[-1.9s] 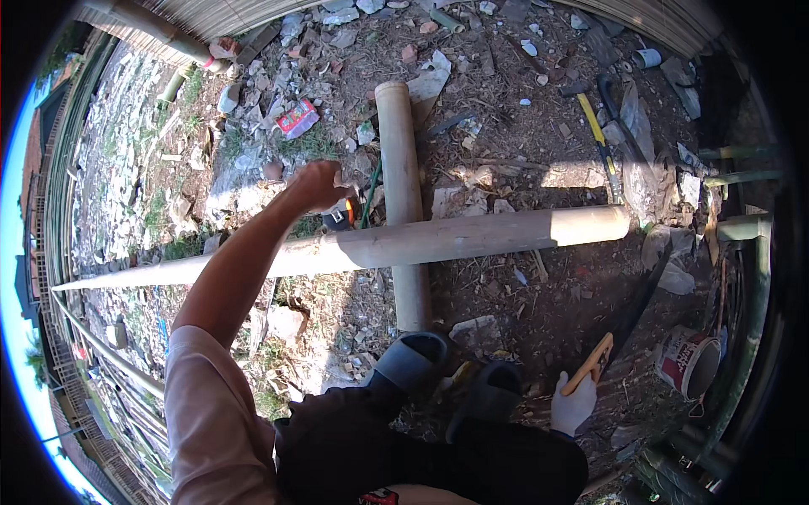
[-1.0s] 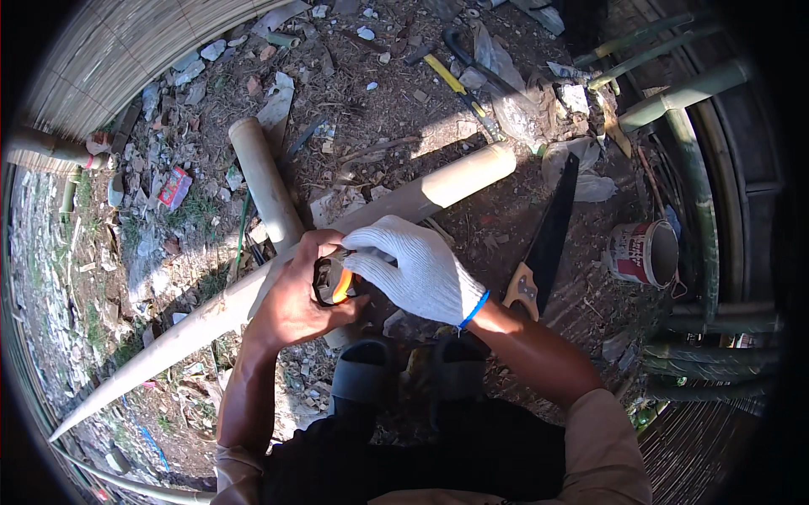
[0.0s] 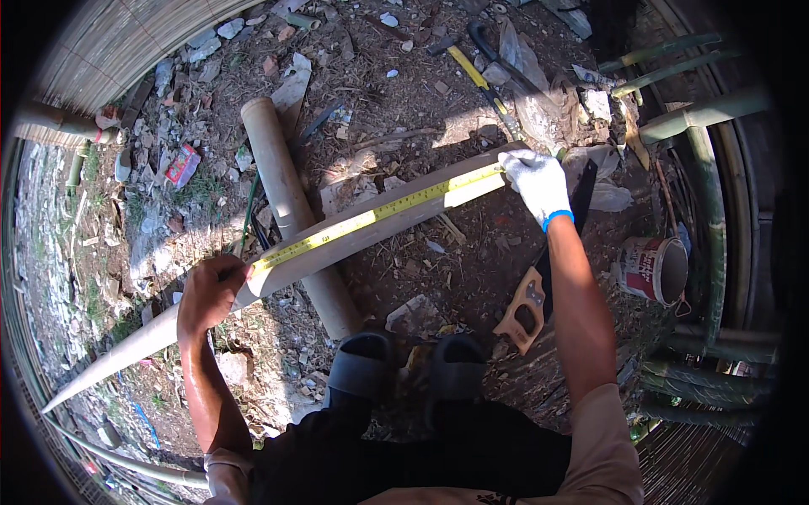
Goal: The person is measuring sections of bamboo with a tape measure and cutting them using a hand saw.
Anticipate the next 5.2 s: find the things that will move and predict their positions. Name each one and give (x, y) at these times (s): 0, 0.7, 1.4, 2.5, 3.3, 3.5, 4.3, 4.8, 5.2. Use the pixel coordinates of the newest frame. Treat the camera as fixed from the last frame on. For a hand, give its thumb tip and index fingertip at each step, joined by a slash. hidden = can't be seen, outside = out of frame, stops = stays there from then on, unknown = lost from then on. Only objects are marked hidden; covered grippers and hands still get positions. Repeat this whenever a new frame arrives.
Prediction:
black and orange tape measure: (238, 274) (237, 266) (231, 265) (187, 304) (184, 303) (190, 303) (185, 306) stops
left hand: (245, 269)/(244, 275) (245, 262)/(241, 269) (241, 264)/(237, 268) (197, 301)/(193, 299) (195, 299)/(189, 298) (194, 303)/(191, 297) (191, 302)/(189, 302) stops
right hand: (504, 162)/(504, 160) (502, 155)/(500, 152) (491, 159)/(491, 156) (496, 162)/(494, 158) (520, 162)/(509, 162) (507, 192)/(506, 185) (331, 288)/(337, 259) (333, 271)/(332, 248) (334, 270)/(330, 245)

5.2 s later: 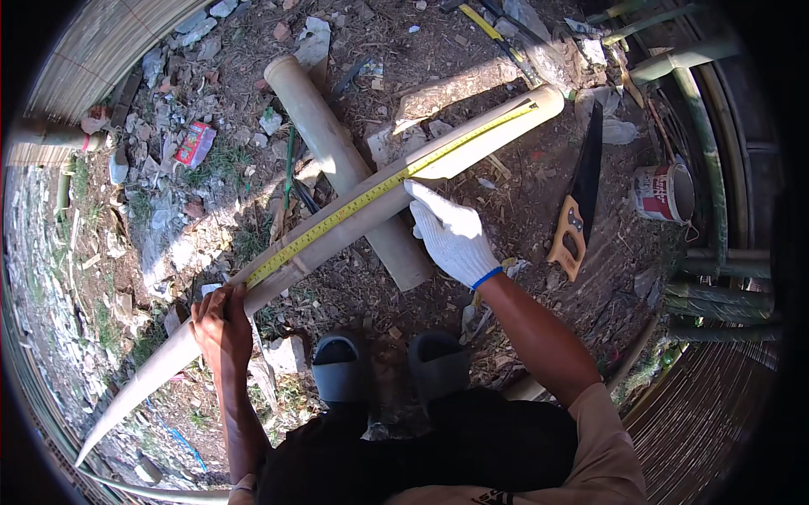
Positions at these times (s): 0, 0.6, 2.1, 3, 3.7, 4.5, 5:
black and orange tape measure: (230, 294) (230, 296) (230, 297) (224, 291) (223, 289) (224, 267) (223, 267)
hand saw with wooden handle: (583, 192) (583, 192) (583, 191) (428, 202) (425, 198) stops
left hand: (236, 290)/(230, 289) (236, 290)/(231, 287) (242, 290)/(234, 288) (234, 281)/(230, 289) (233, 281)/(229, 290) (236, 233)/(235, 251) (238, 221)/(229, 240)
right hand: (418, 212)/(409, 187) (421, 212)/(414, 193) (556, 265)/(567, 243) (476, 327)/(468, 302) (469, 315)/(463, 293) stops

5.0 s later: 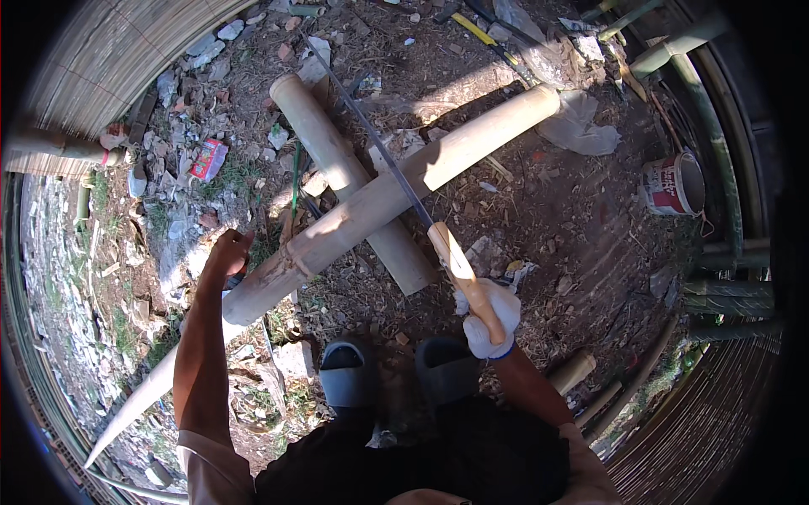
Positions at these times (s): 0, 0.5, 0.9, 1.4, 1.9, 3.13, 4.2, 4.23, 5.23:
hand saw with wooden handle: (415, 202) (410, 203) (419, 216) (457, 246) (452, 249) (467, 284) (468, 265) (478, 265) (560, 289)
left hand: (250, 231)/(242, 249) (395, 197)/(360, 187) (399, 195)/(353, 201) (390, 196)/(353, 202) (392, 194)/(351, 200) (360, 186)/(349, 195) (359, 184)/(353, 199) (359, 184)/(353, 199) (235, 358)/(221, 312)
right hand: (463, 316)/(459, 295) (468, 311)/(464, 291) (470, 318)/(467, 298) (485, 341)/(487, 327) (487, 345)/(490, 328) (512, 382)/(508, 366) (525, 359)/(518, 338) (533, 373)/(526, 351) (508, 379)/(519, 360)

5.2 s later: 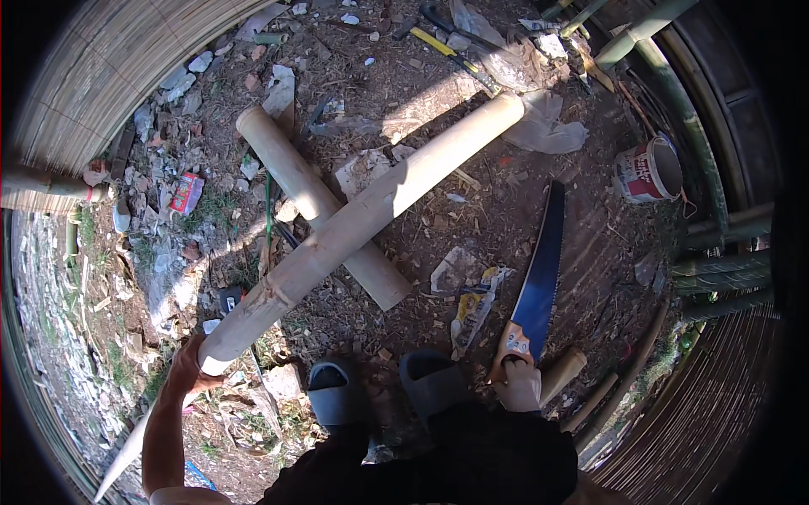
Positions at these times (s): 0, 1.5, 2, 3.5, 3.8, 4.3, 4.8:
black and orange tape measure: (231, 299) (231, 299) (242, 281) (377, 387) (346, 405) (230, 336) (303, 250)
long bamboo pole: (259, 311) (332, 258) (332, 258) (332, 258) (332, 258) (323, 267) (330, 264)
left hand: (227, 384)/(209, 341) (328, 213)/(314, 206) (254, 254)/(243, 252) (380, 372)/(384, 367) (355, 384)/(363, 372) (245, 309)/(249, 324) (336, 218)/(322, 239)
right hand: (498, 384)/(507, 364) (500, 378)/(507, 362) (505, 376)/(513, 358) (393, 372)/(390, 351) (553, 256)/(554, 221) (395, 226)/(384, 175) (387, 248)/(372, 199)

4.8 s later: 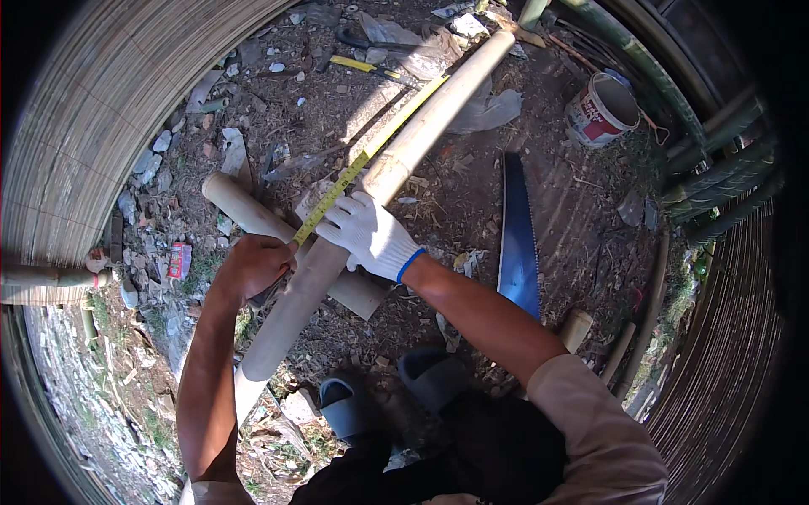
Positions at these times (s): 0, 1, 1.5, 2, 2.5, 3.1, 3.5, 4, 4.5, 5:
black and orange tape measure: (268, 283) (289, 286) (288, 288) (285, 304) (294, 292) stops
hand saw with wooden handle: (518, 259) (518, 259) (518, 259) (518, 259) (518, 259) (518, 259) (517, 266) (517, 266) (549, 240) (414, 209)
left hand: (293, 250)/(288, 271) (315, 251)/(309, 268) (311, 254)/(305, 273) (304, 268)/(299, 289) (312, 272)/(309, 277) (308, 277)/(305, 278) (311, 276)/(306, 274) (311, 269)/(304, 270) (310, 273)/(308, 275) (306, 276)/(301, 280)
right hand: (351, 263)/(323, 225) (352, 265)/(327, 229) (351, 263)/(322, 226) (353, 267)/(338, 232) (382, 177)/(383, 159) (417, 234)/(431, 194) (504, 380)/(516, 347) (506, 352)/(505, 338) (583, 344)/(572, 331) (510, 263)/(495, 263)

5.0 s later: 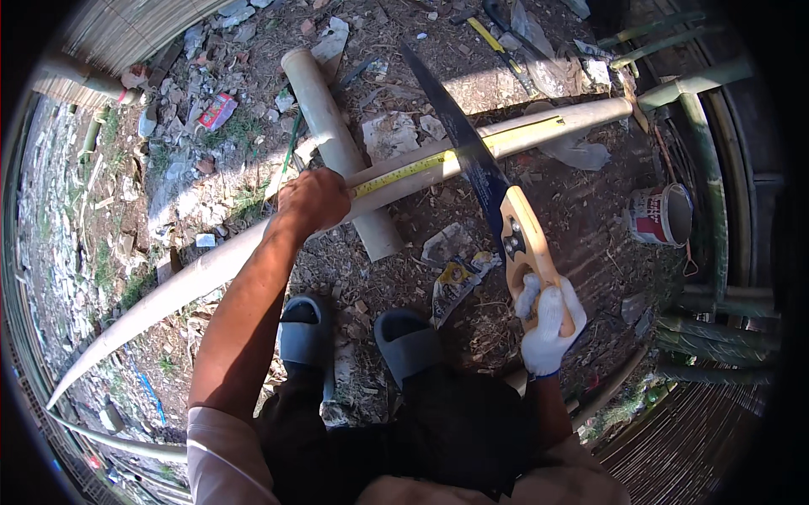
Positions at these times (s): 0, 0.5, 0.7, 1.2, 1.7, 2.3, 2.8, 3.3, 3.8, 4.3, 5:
black and orange tape measure: (331, 199) (331, 201) (331, 200) (336, 212) (377, 247) (425, 282) (427, 294) stops
hand saw with wooden handle: (492, 189) (475, 189) (475, 187) (477, 176) (486, 185) (472, 184) (467, 194) (480, 217) (461, 176) (451, 155) (482, 236)
long bamboo pole: (355, 198) (355, 198) (355, 198) (355, 198) (355, 198) (355, 198) (320, 207) stops
left hand: (343, 189)/(334, 190) (346, 193)/(336, 191) (347, 192)/(337, 192) (356, 206)/(350, 201) (396, 252)/(395, 245) (447, 275)/(433, 270) (393, 171)/(387, 162) (393, 172)/(399, 155) (412, 178)/(387, 161) (395, 170)/(388, 163) (395, 168)/(381, 153)
right hand: (550, 285)/(532, 278) (530, 282)/(523, 277) (531, 280)/(524, 274) (527, 268)/(524, 269) (527, 266)/(522, 270) (517, 278)/(516, 276) (509, 295)/(509, 289) (527, 312)/(516, 309) (504, 286)/(501, 285) (490, 266)/(491, 266) (520, 316)/(509, 309)

